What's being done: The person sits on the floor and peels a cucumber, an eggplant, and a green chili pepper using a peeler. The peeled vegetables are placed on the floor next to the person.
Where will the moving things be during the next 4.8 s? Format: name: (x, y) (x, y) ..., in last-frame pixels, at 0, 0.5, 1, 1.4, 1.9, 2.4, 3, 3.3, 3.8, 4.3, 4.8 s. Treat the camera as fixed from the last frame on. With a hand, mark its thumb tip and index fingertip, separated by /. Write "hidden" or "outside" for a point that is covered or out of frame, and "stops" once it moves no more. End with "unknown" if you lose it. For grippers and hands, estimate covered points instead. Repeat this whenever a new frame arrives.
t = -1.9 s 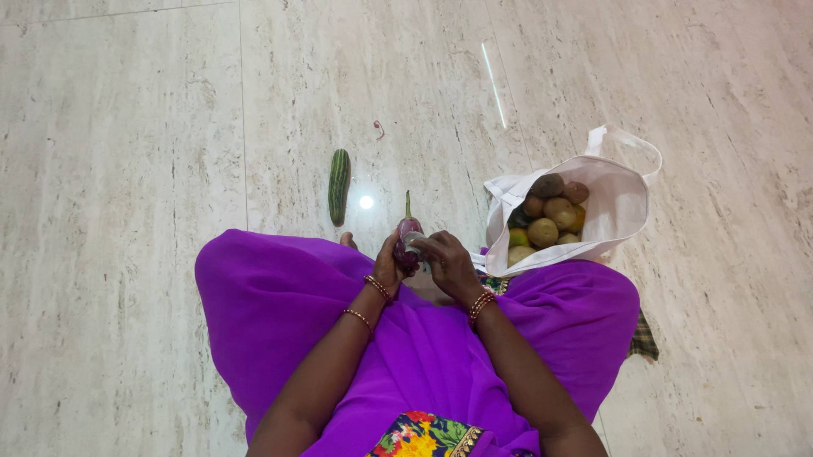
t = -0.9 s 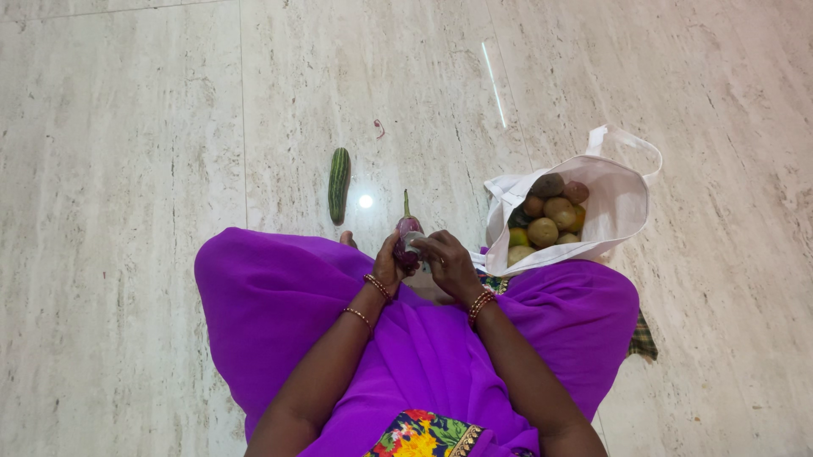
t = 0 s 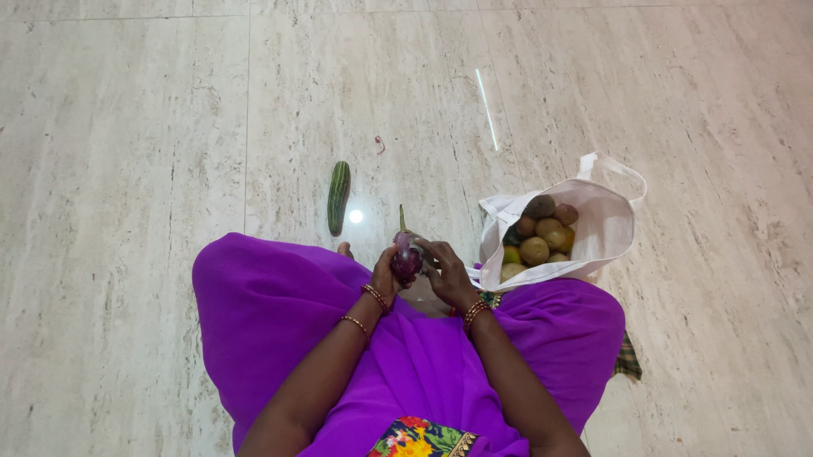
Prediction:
small grey cloth: (419, 251) (434, 251) (415, 247) (421, 247) (411, 251) (401, 260) (424, 251) (434, 246) (409, 253) (426, 252) (415, 251)
right hand: (429, 269)/(416, 239) (441, 257)/(430, 236) (429, 265)/(414, 242) (437, 260)/(421, 240) (432, 269)/(409, 249) (418, 273)/(398, 266) (432, 255)/(421, 240) (439, 252)/(431, 234) (421, 268)/(408, 248) (437, 257)/(423, 238) (431, 263)/(414, 244)

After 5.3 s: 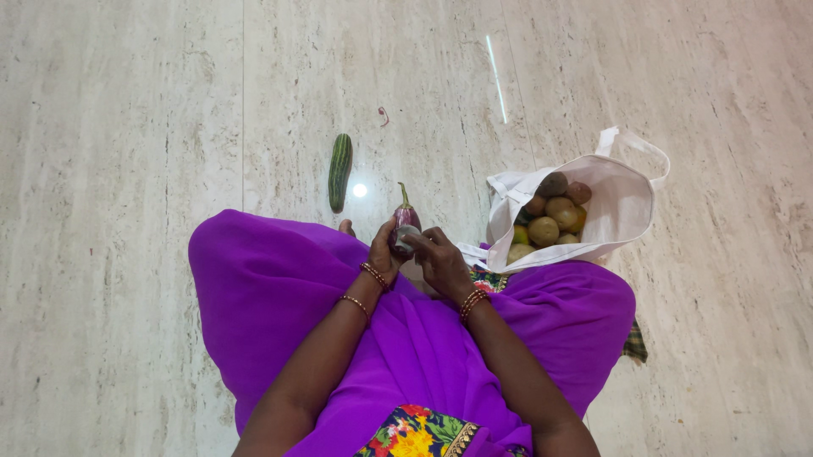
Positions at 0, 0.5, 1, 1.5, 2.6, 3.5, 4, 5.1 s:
purple striped eggplant: (405, 230) (418, 243) (406, 234) (405, 230) (415, 246) (413, 248) (399, 237) (407, 245)
small grey cloth: (405, 237) (436, 228) (409, 237) (402, 241) (428, 231) (421, 233) (397, 250) (419, 233)
left hand: (390, 220)/(405, 221) (403, 226)/(425, 233) (395, 220)/(410, 222) (386, 220)/(406, 222) (403, 229)/(418, 232) (398, 229)/(415, 234) (383, 224)/(402, 227) (391, 229)/(409, 229)
right hand: (425, 254)/(404, 235) (447, 236)/(433, 213) (429, 253)/(409, 234) (421, 257)/(401, 239) (440, 243)/(428, 217) (441, 249)/(422, 223) (417, 264)/(395, 247) (427, 253)/(421, 221)

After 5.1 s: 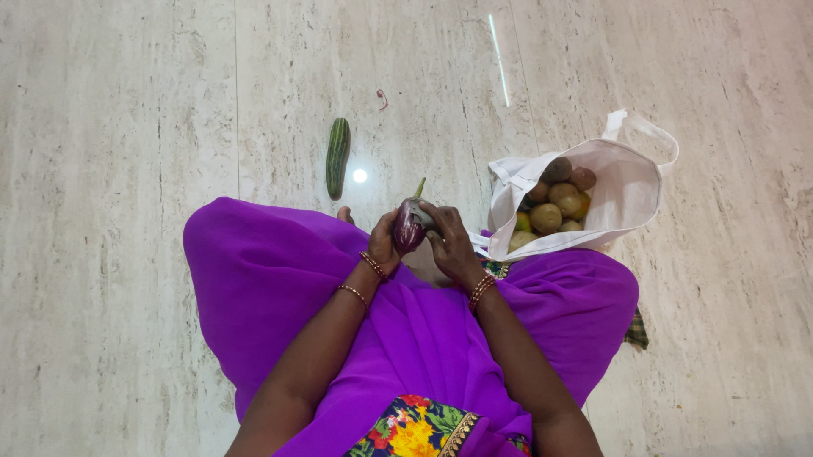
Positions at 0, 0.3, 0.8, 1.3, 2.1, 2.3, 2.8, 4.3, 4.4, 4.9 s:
small grey cloth: (422, 215) (418, 213) (425, 215) (408, 229) (425, 218) (422, 221) (418, 221) (416, 222) stops
right hand: (430, 235)/(423, 203) (428, 238)/(421, 203) (436, 230)/(426, 205) (429, 241)/(412, 232) (423, 232)/(423, 217) (422, 234)/(420, 222) (424, 230)/(421, 211) (423, 234)/(415, 216) stops

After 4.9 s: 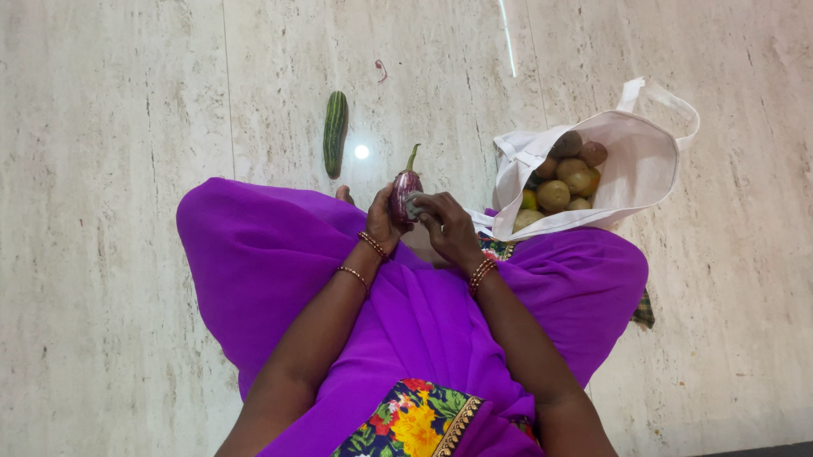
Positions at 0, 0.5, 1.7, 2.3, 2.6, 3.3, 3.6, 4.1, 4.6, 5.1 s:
purple striped eggplant: (404, 199) (411, 196) (406, 185) (407, 182) (415, 186) (418, 187) (419, 190) (414, 185) (422, 199) (428, 213)
small grey cloth: (414, 204) (424, 200) (420, 206) (433, 205) (448, 201) (447, 204) (450, 202) (439, 198) (429, 199) (434, 204)
left hand: (387, 183)/(410, 183) (394, 179)/(416, 183) (393, 181)/(406, 182) (402, 185)/(399, 175) (414, 194)/(402, 171) (419, 200)/(405, 174) (419, 203)/(410, 175) (408, 188)/(404, 177) (418, 197)/(416, 190) (425, 211)/(426, 203)
right hand: (422, 216)/(417, 200) (428, 212)/(424, 193) (422, 218)/(420, 202) (429, 209)/(439, 195) (443, 201)/(448, 188) (444, 202)/(447, 190) (450, 202)/(447, 188) (442, 204)/(440, 187) (447, 209)/(429, 190) (451, 213)/(431, 192)

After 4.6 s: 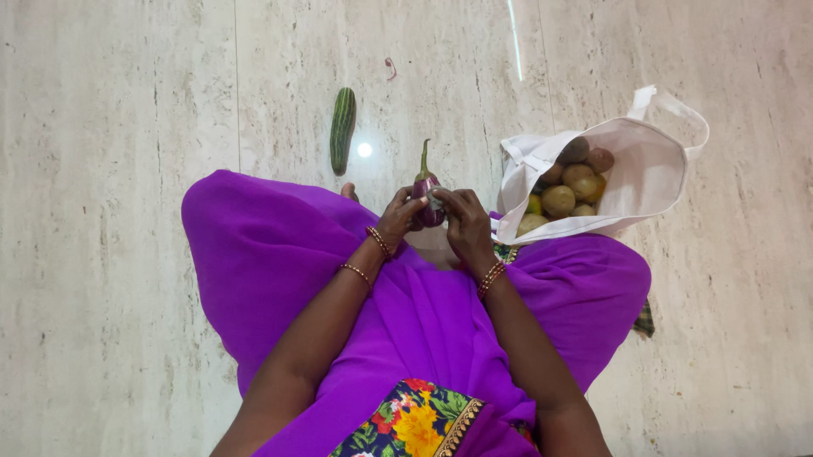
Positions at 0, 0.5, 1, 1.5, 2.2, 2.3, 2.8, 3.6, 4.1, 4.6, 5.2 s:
small grey cloth: (436, 199) (440, 204) (423, 201) (440, 197) (417, 205) (418, 205) (443, 195) (431, 199) (429, 202) (423, 202) (421, 207)
left hand: (423, 197)/(421, 190) (430, 212)/(430, 203) (405, 190)/(411, 191) (411, 191)/(429, 198) (399, 185)/(413, 187) (399, 185)/(414, 189) (413, 192)/(426, 198) (403, 186)/(424, 188) (405, 190)/(424, 188) (401, 184)/(420, 189) (399, 184)/(419, 186)
right hand: (453, 210)/(436, 190) (456, 214)/(437, 192) (441, 219)/(422, 196) (454, 209)/(439, 186) (436, 221)/(414, 199) (437, 218)/(417, 197) (457, 207)/(442, 184) (447, 211)/(432, 189) (448, 215)/(428, 192) (445, 217)/(423, 195) (441, 222)/(419, 200)

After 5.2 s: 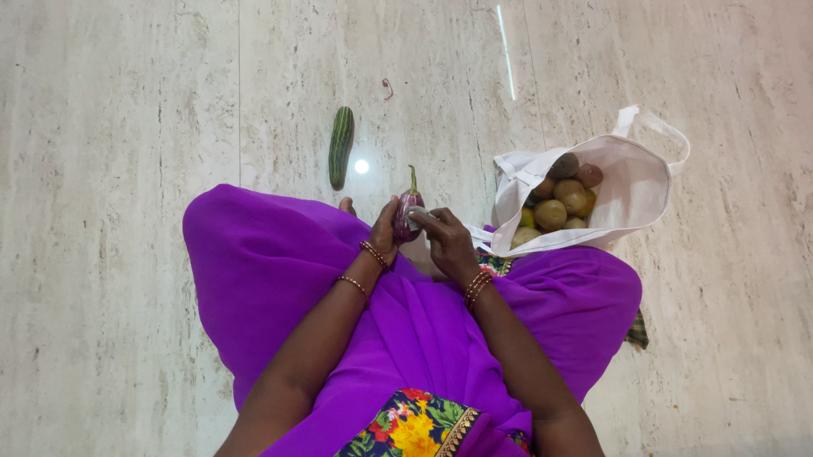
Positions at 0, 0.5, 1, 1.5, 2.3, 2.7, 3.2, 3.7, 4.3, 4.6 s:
purple striped eggplant: (408, 216) (411, 218) (411, 219) (412, 219) (408, 218) (418, 221) (382, 163) (379, 140) (381, 142) (382, 135)
small grey cloth: (415, 218) (421, 213) (419, 215) (423, 213) (416, 219) (438, 207) (439, 210) (434, 212) (429, 216) (498, 203)
left hand: (393, 198)/(413, 199) (397, 197)/(418, 201) (395, 199)/(418, 201) (398, 199)/(420, 203) (398, 199)/(417, 198) (405, 204)/(420, 209) (396, 169)/(370, 157) (394, 146)/(365, 129) (391, 154)/(368, 136) (389, 141)/(365, 118)
right hand: (435, 233)/(413, 212) (439, 225)/(421, 205) (438, 228)/(417, 208) (440, 226)/(421, 206) (435, 233)/(412, 213) (453, 221)/(437, 200) (451, 223)/(438, 201) (444, 222)/(431, 203) (443, 230)/(428, 208) (510, 222)/(506, 203)

